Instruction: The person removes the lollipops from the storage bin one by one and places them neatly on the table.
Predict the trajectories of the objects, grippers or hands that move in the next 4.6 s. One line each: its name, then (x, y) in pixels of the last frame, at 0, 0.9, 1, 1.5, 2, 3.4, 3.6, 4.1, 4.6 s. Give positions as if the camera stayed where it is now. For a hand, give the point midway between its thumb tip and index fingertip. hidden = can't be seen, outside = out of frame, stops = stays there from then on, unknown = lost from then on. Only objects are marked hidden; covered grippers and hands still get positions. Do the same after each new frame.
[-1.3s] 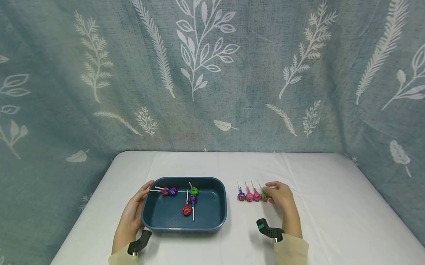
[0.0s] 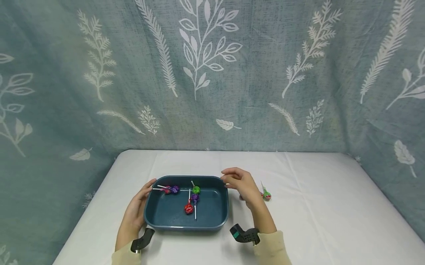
purple lollipop: (175, 189) (171, 189) (172, 189) (171, 195) (170, 195) (185, 195) (192, 196) (205, 190) (225, 183)
right hand: (227, 173) (174, 186) (177, 185) (180, 190) (176, 190) (189, 190) (196, 189) (211, 184) (229, 175)

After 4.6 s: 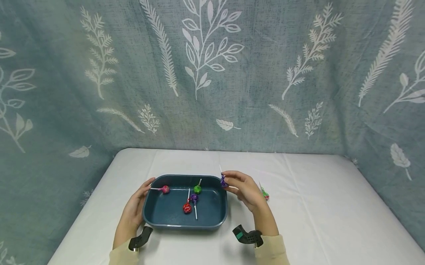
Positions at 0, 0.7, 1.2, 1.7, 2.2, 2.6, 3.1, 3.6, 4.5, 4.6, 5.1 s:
purple lollipop: (224, 183) (253, 177) (269, 184) (273, 193) stops
right hand: (228, 174) (257, 171) (272, 176) (276, 185) (276, 186) (276, 187) (276, 187) (276, 186) (279, 184) (279, 181) (255, 172)

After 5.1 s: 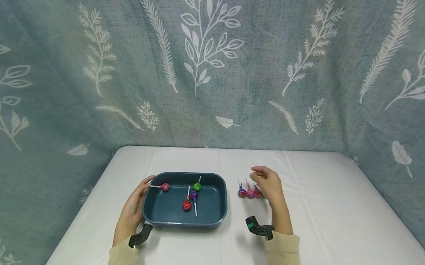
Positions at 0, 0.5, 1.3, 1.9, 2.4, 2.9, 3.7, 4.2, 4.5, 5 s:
pink lollipop: (164, 187) (164, 187) (164, 187) (165, 196) (165, 204) (164, 203) (172, 200) (185, 195) (197, 195) (206, 190)
right hand: (255, 170) (205, 170) (172, 183) (176, 190) (171, 194) (167, 198) (175, 193) (190, 188) (203, 186) (213, 184)

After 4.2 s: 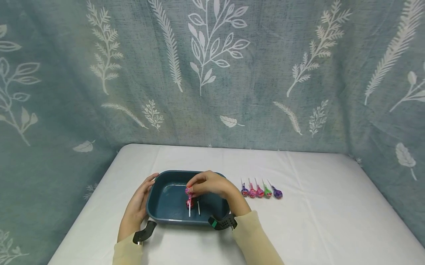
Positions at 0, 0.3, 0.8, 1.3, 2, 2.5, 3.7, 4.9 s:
pink lollipop: (189, 194) (201, 194) (210, 188) (235, 177) (274, 175) (285, 184) (284, 193) (285, 192)
right hand: (194, 187) (206, 185) (217, 183) (242, 174) (279, 172) (290, 181) (289, 189) (293, 181)

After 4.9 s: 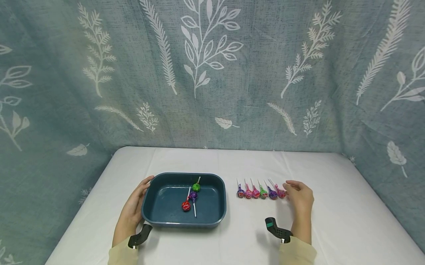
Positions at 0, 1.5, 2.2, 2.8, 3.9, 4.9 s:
red lollipop: (187, 205) (187, 205) (184, 205) (183, 205) (201, 194) (232, 180)
right hand: (288, 182) (197, 188) (189, 195) (187, 201) (205, 188) (237, 173)

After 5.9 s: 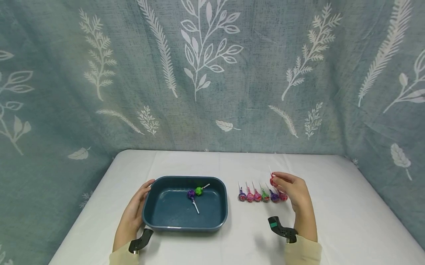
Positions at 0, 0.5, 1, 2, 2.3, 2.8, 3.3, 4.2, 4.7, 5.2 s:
red lollipop: (274, 180) (286, 186) (291, 191) (291, 196) stops
right hand: (276, 173) (287, 180) (294, 184) (295, 189) (295, 189) (296, 188) (295, 188) (295, 179) (270, 175) (227, 175)

